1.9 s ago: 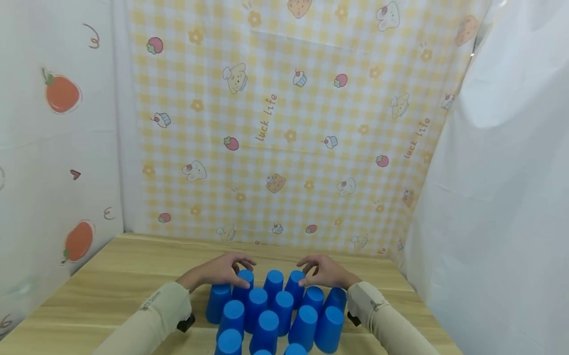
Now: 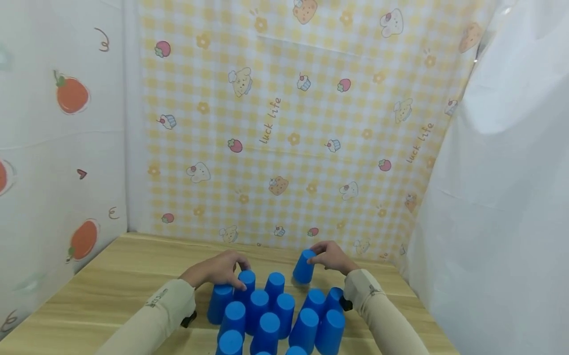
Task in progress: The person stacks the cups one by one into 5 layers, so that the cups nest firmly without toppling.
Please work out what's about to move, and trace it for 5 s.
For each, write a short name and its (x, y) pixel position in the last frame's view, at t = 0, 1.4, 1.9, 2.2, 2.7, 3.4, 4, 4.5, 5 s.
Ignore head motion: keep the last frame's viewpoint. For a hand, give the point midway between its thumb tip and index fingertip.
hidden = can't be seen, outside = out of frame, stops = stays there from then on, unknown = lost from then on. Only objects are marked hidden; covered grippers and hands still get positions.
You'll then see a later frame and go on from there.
blue plastic cup: (245, 286) (247, 285) (250, 277) (255, 268) (258, 263) (267, 259) (269, 256) (272, 257) (273, 259)
left hand: (244, 284) (245, 284) (251, 270) (254, 260) (258, 256) (263, 253) (265, 251) (269, 251) (270, 253)
right hand: (305, 258) (303, 259) (303, 259) (302, 259) (303, 260) (309, 257) (312, 271) (322, 276) (330, 284)

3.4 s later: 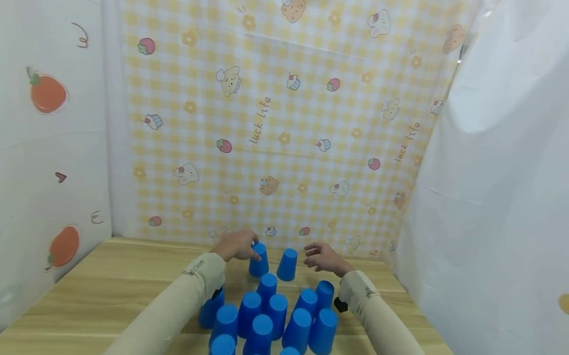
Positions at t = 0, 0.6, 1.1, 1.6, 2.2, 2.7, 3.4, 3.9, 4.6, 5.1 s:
left hand: (255, 254) (257, 252) (261, 253) (262, 254) (263, 256) (257, 259) (252, 253) (242, 255) (227, 269) (211, 292)
right hand: (301, 257) (304, 271) (314, 276) (323, 283) (322, 287) (322, 286) (321, 286) (320, 288) (320, 289) (319, 283)

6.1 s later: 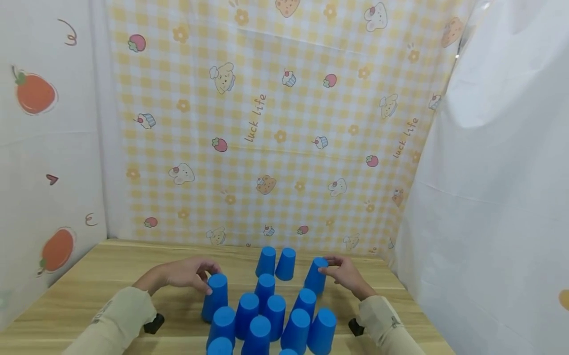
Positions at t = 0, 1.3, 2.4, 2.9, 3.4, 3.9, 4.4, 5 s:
blue plastic cup: (316, 275) (311, 270) (310, 267) (309, 267) (308, 267) (307, 266) stops
blue plastic cup: (215, 297) (230, 267) (242, 260) (244, 260) stops
left hand: (212, 287) (227, 257) (239, 253) (242, 253) (244, 255) (244, 256) (242, 257) (238, 259)
right hand: (317, 266) (313, 260) (312, 258) (311, 258) (310, 259) (310, 257) stops

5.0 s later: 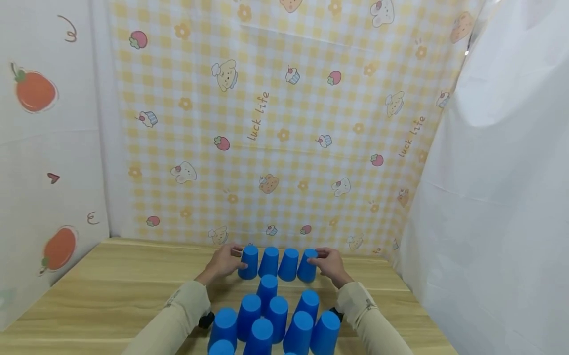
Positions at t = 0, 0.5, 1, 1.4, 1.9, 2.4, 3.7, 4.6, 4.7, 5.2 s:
blue plastic cup: (249, 315) (249, 315) (249, 315) (249, 315) (249, 315) (249, 315) (243, 298) (230, 275) (229, 274) (225, 263)
left hand: (240, 259) (236, 259) (237, 260) (240, 264) (248, 278) (252, 298) (242, 287) (228, 264) (228, 262) (221, 253)
right hand: (308, 257) (309, 259) (309, 259) (315, 258) (311, 265) (310, 277) (306, 300) stops

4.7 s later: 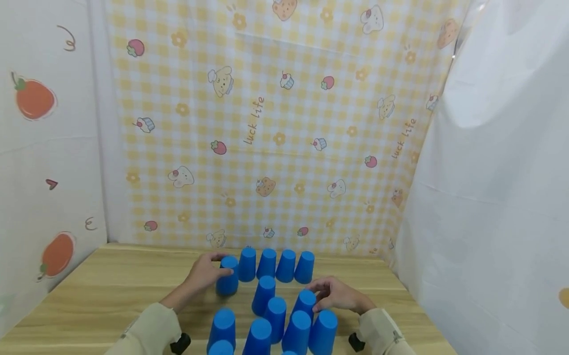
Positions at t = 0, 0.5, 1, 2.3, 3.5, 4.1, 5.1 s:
blue plastic cup: (228, 276) (223, 266) stops
blue plastic cup: (304, 305) (304, 304) (304, 304) (303, 304) (303, 304) (303, 301) (304, 271)
left hand: (226, 264) (219, 256) (220, 254) (221, 254) (214, 263) (215, 267) (219, 269)
right hand: (304, 303) (304, 303) (305, 303) (304, 304) (302, 305) (303, 300) (307, 265)

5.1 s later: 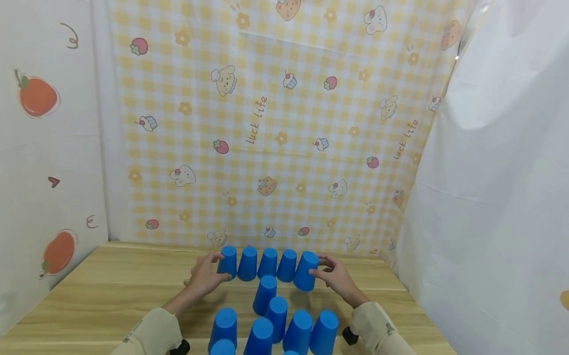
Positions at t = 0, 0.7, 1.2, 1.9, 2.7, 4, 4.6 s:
blue plastic cup: (306, 271) (304, 259) (305, 255) (304, 252) (301, 244) stops
left hand: (220, 269) (240, 274) (253, 285) (261, 288) (265, 287) stops
right hand: (309, 265) (306, 254) (306, 250) (304, 245) (302, 239) stops

